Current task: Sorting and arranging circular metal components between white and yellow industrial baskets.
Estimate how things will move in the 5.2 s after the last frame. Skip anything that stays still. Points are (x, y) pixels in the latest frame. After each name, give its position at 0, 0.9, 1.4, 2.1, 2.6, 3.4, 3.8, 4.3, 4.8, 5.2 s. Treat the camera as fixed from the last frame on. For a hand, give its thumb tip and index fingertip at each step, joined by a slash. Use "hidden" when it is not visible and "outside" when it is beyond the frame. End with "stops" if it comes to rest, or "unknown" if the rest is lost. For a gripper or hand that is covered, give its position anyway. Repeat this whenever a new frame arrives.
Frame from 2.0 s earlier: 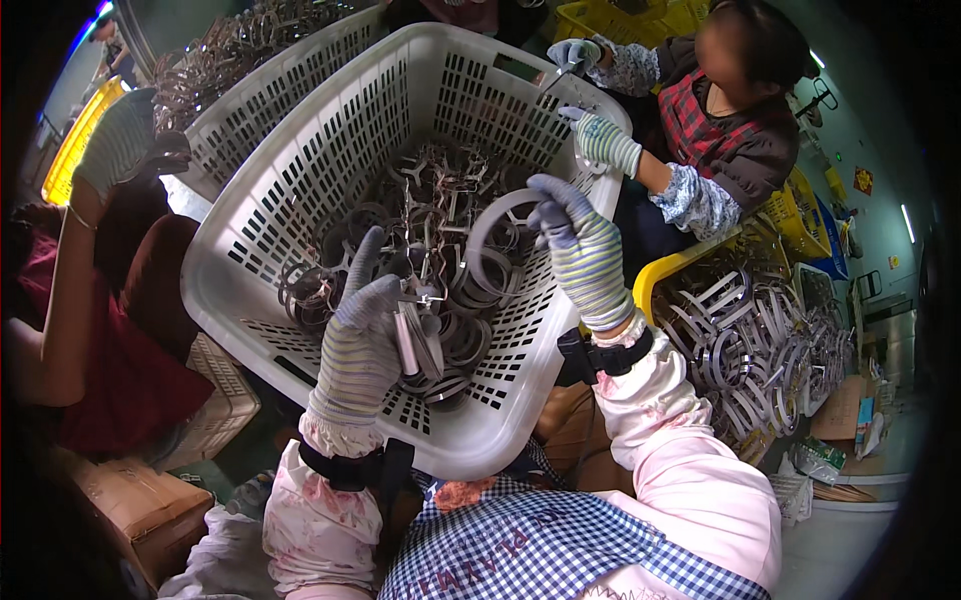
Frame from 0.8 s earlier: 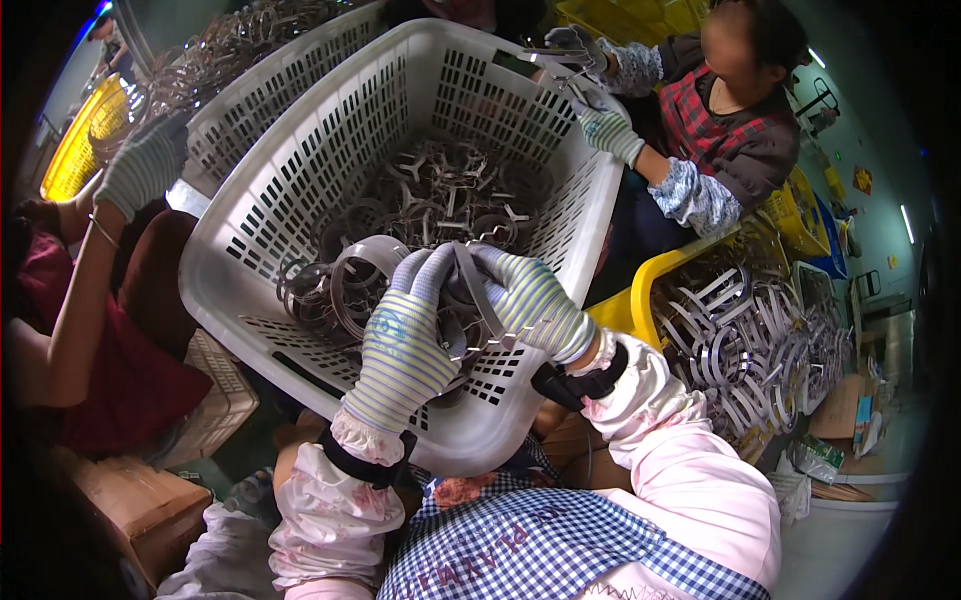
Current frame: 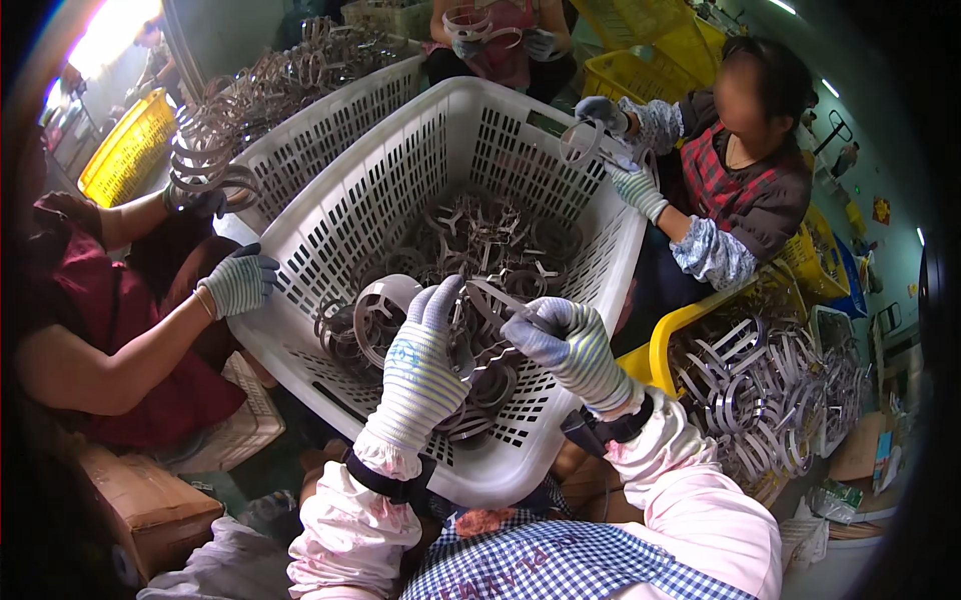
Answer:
three-pronged metal rack: (480, 333) (456, 335) (441, 342) (438, 324) (403, 332) (440, 316) (471, 339) (479, 352) (452, 332) (424, 334)
grey metal ring: (503, 307) (457, 322) (443, 337) (436, 321) (403, 326) (443, 339) (461, 354) (468, 364) (441, 353) (426, 364)
grey metal ring: hidden hidden hidden hidden (472, 360) (544, 298) (527, 307) (497, 346) (454, 313) (425, 327)
bunch of grey metal rings: (390, 318) (454, 393) (474, 403) (438, 379) (459, 368) (378, 325) (391, 322) (392, 334) (406, 316) (465, 374)
left hand: (457, 349)/(454, 280) (458, 338)/(441, 294) (432, 326)/(464, 336) (436, 311)/(443, 309) (400, 309)/(433, 292) (442, 322)/(423, 288) (463, 348)/(451, 297) (465, 357)/(457, 312) (459, 327)/(437, 295) (447, 339)/(447, 295)
right hand: (509, 331)/(514, 334) (485, 382)/(492, 313) (481, 375)/(480, 304) (493, 344)/(505, 283) (490, 337)/(497, 323) (586, 262)/(536, 246) (581, 282)/(525, 267) (521, 370)/(496, 355) (540, 286)/(521, 287) (486, 336)/(497, 318)

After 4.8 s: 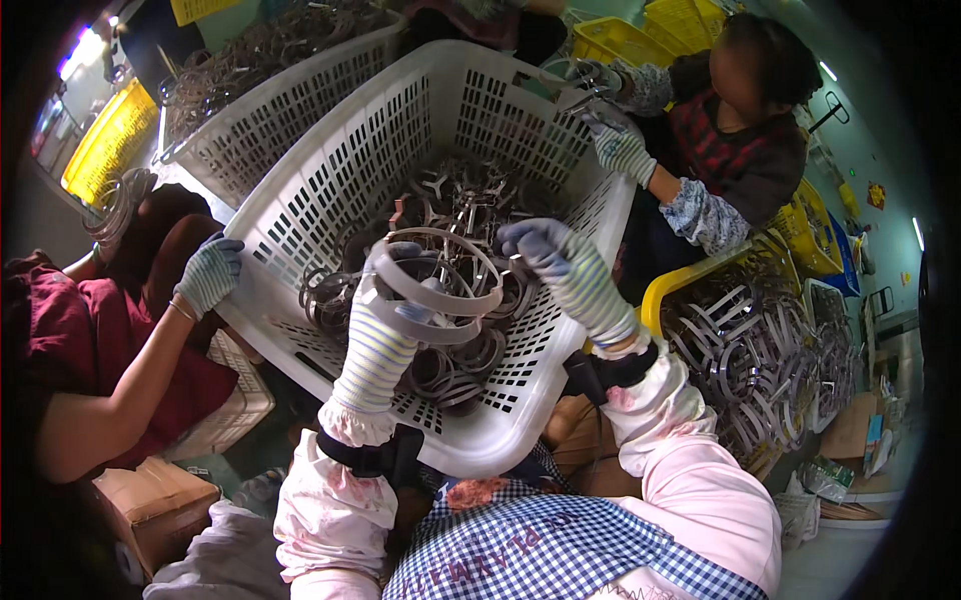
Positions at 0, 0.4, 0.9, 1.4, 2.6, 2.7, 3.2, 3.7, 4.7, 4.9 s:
three-pronged metal rack: (435, 292) (405, 295) (397, 290) (398, 290) (459, 307) (462, 306) (440, 280) (447, 284) (836, 278) hidden
grey metal ring: (425, 315) (408, 327) (398, 310) (399, 307) (435, 329) (438, 326) (421, 310) (428, 311) (831, 269) hidden
grey metal ring: (437, 273) (406, 287) (394, 268) (397, 269) (465, 301) (467, 300) (435, 281) (445, 285) (840, 279) hidden
grey metal ring: hidden hidden (472, 308) (518, 279) (502, 282) (493, 278) (451, 256) (463, 254) (850, 290) hidden
bunch of grey metal rings: (387, 277) (449, 336) (452, 330) (427, 338) (360, 278) (364, 279) (385, 280) (399, 300) (423, 335) (413, 333)
left hand: (443, 287)/(420, 255) (428, 299)/(429, 253) (398, 276)/(414, 252) (399, 283)/(429, 265) (447, 307)/(419, 256) (449, 307)/(427, 257) (432, 287)/(419, 253) (450, 290)/(427, 251) (431, 288)/(427, 252) (419, 292)/(417, 260)
right hand: (527, 244)/(508, 245) (472, 297)/(483, 278) (493, 274)/(491, 253) (581, 229)/(558, 252) (543, 313)/(524, 309) (516, 323)/(505, 316) (527, 279)/(510, 263) (527, 299)/(516, 274) (847, 300)/(841, 297) (828, 311)/(825, 314)

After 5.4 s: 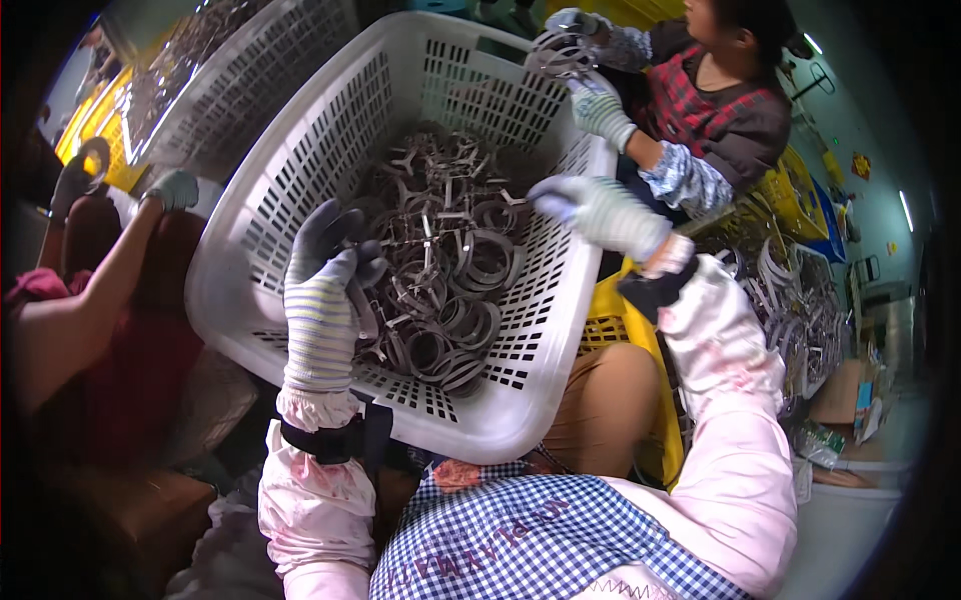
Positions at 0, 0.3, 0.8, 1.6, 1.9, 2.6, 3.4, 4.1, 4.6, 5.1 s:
bunch of grey metal rings: (360, 310) (353, 302) (335, 297) (410, 294) (384, 315) (330, 273) (359, 289) (364, 295) (365, 304) (400, 303)
three-pronged metal rack: hidden (427, 241) (434, 213) (316, 256) (368, 236) (433, 242) (452, 266) (458, 277) (422, 239) (406, 239)
grey metal ring: hidden hidden hidden (438, 295) (496, 221) (511, 202) (487, 255) (477, 281) (428, 236) (414, 232)
left hand: (349, 250)/(337, 207) (337, 240)/(326, 198) (437, 266)/(405, 239) (320, 235)/(358, 273) (367, 235)/(385, 270) (425, 282)/(413, 264) (451, 306)/(435, 283) (459, 315)/(439, 297) (434, 282)/(425, 270) (426, 256)/(431, 276)
right hand: (548, 207)/(544, 198) (418, 275)/(428, 262) (481, 151)/(460, 175) (452, 256)/(450, 233) (547, 189)/(496, 191) (527, 191)/(517, 169) (514, 274)/(482, 258) (501, 319)/(468, 306) (521, 224)/(495, 160) (453, 275)/(454, 206)

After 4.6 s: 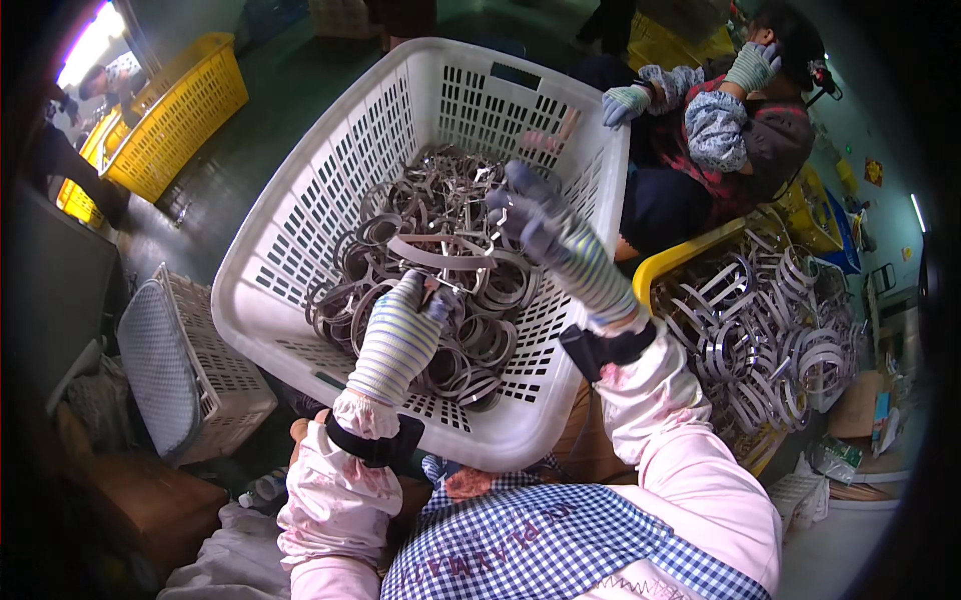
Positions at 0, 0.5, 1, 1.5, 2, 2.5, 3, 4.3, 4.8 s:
bunch of grey metal rings: (383, 315) (415, 313) (447, 342) (433, 315) (431, 306) (404, 315) (378, 302) (443, 314) (440, 329)
three-pronged metal rack: (438, 258) (423, 256) (417, 263) (360, 244) (370, 248) (443, 280) (464, 279) (369, 228) (364, 227)
grey metal ring: (441, 252) (427, 247) (421, 254) (359, 235) (369, 236) (441, 283) (461, 280) (375, 236) (368, 236)
grey metal ring: hidden hidden hidden (448, 312) (467, 312) (539, 209) (517, 220) (357, 198) (352, 199)
left hand: (447, 295)/(439, 285) (438, 269)/(444, 288) (410, 269)/(447, 296) (354, 251)/(401, 263) (370, 253)/(405, 262) (454, 306)/(456, 296) (455, 308)/(446, 291) (371, 255)/(408, 264) (364, 252)/(404, 266)
right hand: (522, 236)/(500, 180) (462, 285)/(462, 222) (468, 290)/(466, 234) (460, 281)/(469, 270) (476, 262)/(467, 264) (585, 184)/(546, 176) (544, 211)/(528, 205) (460, 277)/(469, 273) (462, 287)/(458, 288)

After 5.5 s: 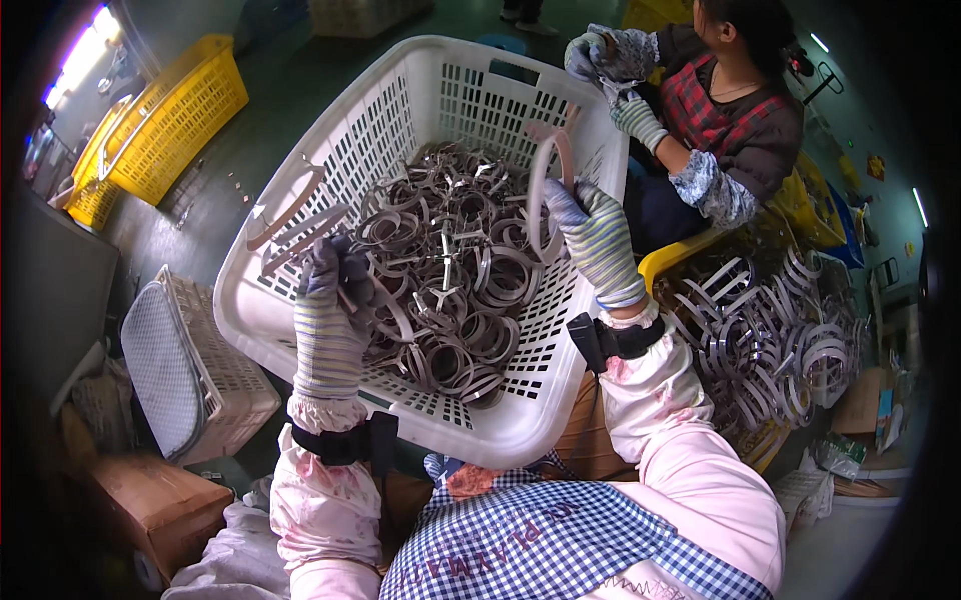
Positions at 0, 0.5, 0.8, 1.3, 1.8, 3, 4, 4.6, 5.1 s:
bunch of grey metal rings: (386, 312) (375, 308) (359, 302) (360, 298) (362, 299) (460, 349) (466, 357) (448, 362) (446, 337)
three-pronged metal rack: (303, 240) (400, 247) (430, 258) (457, 261) (466, 265) (434, 231) (452, 251) (478, 245) (772, 222)
grey metal ring: (305, 240) (393, 256) (422, 269) (440, 279) (444, 285) (432, 265) (445, 280) (475, 276) (753, 223)
grey metal ring: (285, 208) (407, 219) (443, 236) (464, 249) (471, 259) (431, 221) (452, 242) (482, 239) (776, 218)
grey metal ring: (551, 195) (539, 190) (537, 194) (501, 220) (494, 224) (438, 189) (461, 207) (491, 202) (797, 212)
left hand: (320, 251)/(343, 248) (413, 273)/(413, 270) (430, 294)/(417, 271) (438, 305)/(427, 284) (444, 309)/(433, 281) (424, 280)/(460, 298) (435, 309)/(468, 317) (444, 302)/(467, 312) (436, 276)/(448, 287)
right hand: (544, 188)/(546, 203) (548, 193)/(542, 206) (564, 190)/(540, 166) (540, 210)/(506, 191) (524, 229)/(510, 230) (490, 242)/(471, 211) (539, 203)/(522, 199) (571, 206)/(557, 199) (820, 253)/(810, 245)

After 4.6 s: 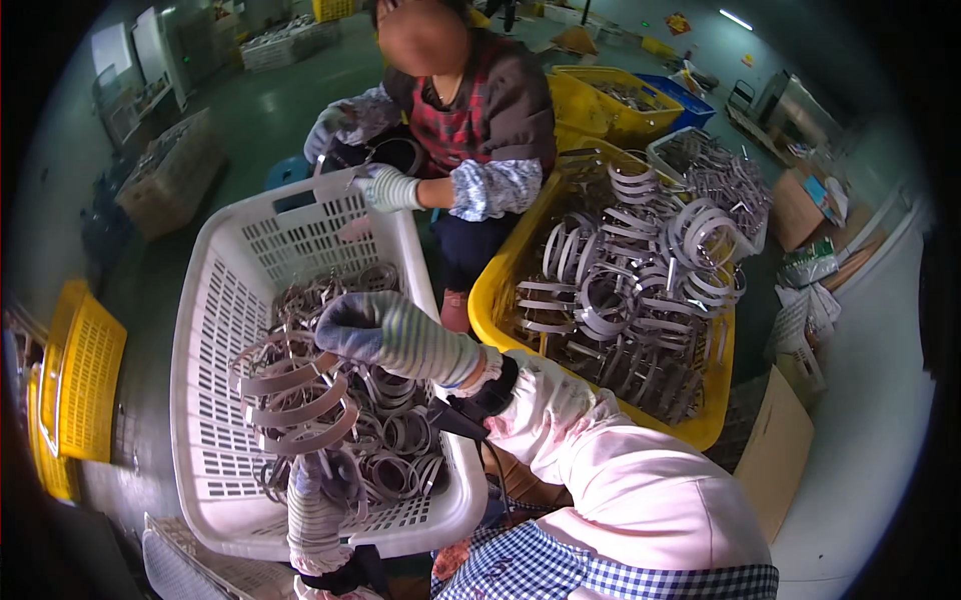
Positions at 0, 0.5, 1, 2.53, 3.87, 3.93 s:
bunch of grey metal rings: (342, 492) (344, 469) (340, 470) (325, 473) (277, 510) (268, 516)
three-pronged metal rack: (296, 405) (533, 193) (574, 289) (640, 241) hidden hidden
grey metal ring: (308, 427) (514, 212) (572, 307) (633, 259) hidden hidden
grey metal ring: (296, 399) (536, 186) (574, 289) (640, 240) hidden hidden
grey metal ring: (285, 369) (554, 162) (572, 271) (647, 221) hidden hidden
left hand: (305, 455)/(338, 445) (303, 431)/(323, 430) (307, 428)/(326, 428) (290, 433)/(309, 429) (254, 492)/(222, 458) (248, 493)/(219, 461)
right hand: (328, 340)/(322, 337) (605, 177)/(593, 176) (610, 258)/(605, 257) (682, 224)/(675, 228) (335, 378)/(346, 370) (352, 386)/(362, 374)

